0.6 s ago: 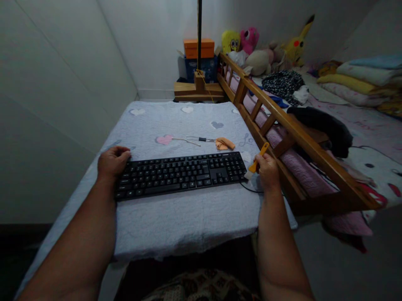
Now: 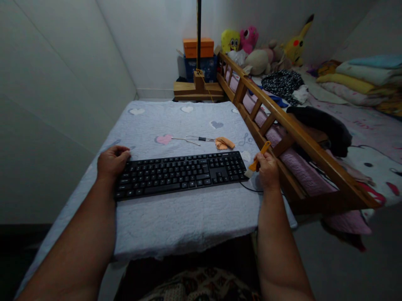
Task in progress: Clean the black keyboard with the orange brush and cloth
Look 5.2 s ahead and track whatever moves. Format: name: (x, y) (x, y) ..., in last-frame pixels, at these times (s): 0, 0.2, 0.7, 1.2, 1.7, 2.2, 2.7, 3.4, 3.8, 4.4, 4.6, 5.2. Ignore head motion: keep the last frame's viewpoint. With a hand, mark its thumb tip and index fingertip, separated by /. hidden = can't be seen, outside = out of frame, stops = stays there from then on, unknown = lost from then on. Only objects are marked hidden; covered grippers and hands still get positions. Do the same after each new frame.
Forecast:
right hand: (256, 151)/(256, 160) (253, 151)/(253, 159) (258, 150)/(257, 159) (252, 151)/(250, 158) (254, 151)/(252, 153) (261, 149)/(261, 154) (258, 149)/(258, 153) (259, 150)/(259, 153) (261, 149)/(261, 152) (258, 150)/(257, 156) stops

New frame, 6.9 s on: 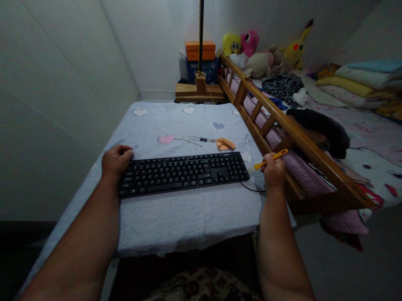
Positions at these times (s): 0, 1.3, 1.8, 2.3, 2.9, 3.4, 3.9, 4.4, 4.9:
orange brush: (267, 161) (263, 160) (259, 157) (259, 159) (261, 166) (266, 169) (266, 170) (266, 167) (255, 157)
right hand: (266, 154)/(264, 161) (259, 154)/(259, 159) (253, 155)/(254, 157) (254, 157)/(254, 161) (257, 163)/(258, 170) (262, 166)/(261, 171) (260, 166)/(261, 171) (260, 164)/(260, 168) (249, 155)/(249, 158)

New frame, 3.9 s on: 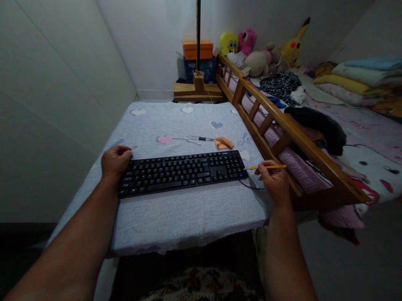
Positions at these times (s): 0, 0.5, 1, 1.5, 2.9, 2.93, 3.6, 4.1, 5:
orange brush: (264, 167) (264, 165) (253, 155) (262, 167) (252, 153) (251, 153) (250, 154) (254, 155) (254, 160)
right hand: (258, 164)/(259, 169) (258, 162)/(258, 166) (247, 153)/(248, 157) (256, 164)/(257, 170) (248, 150)/(247, 156) (247, 150)/(247, 156) (246, 151)/(245, 156) (250, 152)/(248, 157) (251, 157)/(252, 165)

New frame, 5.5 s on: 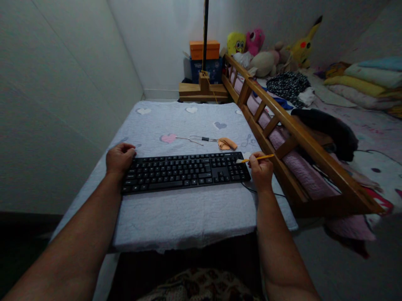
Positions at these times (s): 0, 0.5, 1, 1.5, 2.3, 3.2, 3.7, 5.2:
right hand: (251, 156)/(250, 162) (255, 160)/(256, 167) (257, 157)/(256, 164) (244, 156)/(245, 159) (250, 157)/(249, 164) (247, 156)/(245, 159) (249, 160)/(249, 167) (244, 156)/(243, 159)

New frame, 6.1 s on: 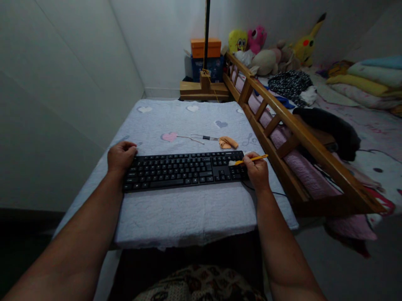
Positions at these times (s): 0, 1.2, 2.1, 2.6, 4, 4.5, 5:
orange brush: (248, 160) (250, 166) (260, 165) (251, 163) (244, 161) (240, 172) (238, 177)
right hand: (243, 156)/(243, 160) (246, 164)/(245, 169) (256, 163)/(256, 168) (250, 159)/(248, 164) (237, 159)/(236, 162) (234, 171)/(232, 171) (234, 175)/(231, 179)

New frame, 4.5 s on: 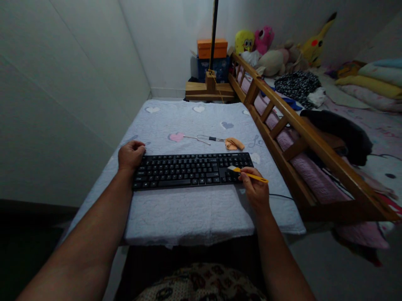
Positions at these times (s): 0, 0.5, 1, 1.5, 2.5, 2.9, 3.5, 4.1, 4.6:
orange brush: (247, 174) (245, 179) (244, 179) (242, 180) (252, 179) (254, 179) (238, 152) (234, 154) (241, 154)
right hand: (242, 173)/(240, 173) (241, 176)/(238, 181) (240, 176)/(236, 180) (237, 178)/(234, 180) (249, 175)/(245, 180) (250, 176)/(246, 181) (233, 152)/(232, 153) (231, 152)/(231, 156) (240, 151)/(237, 153)

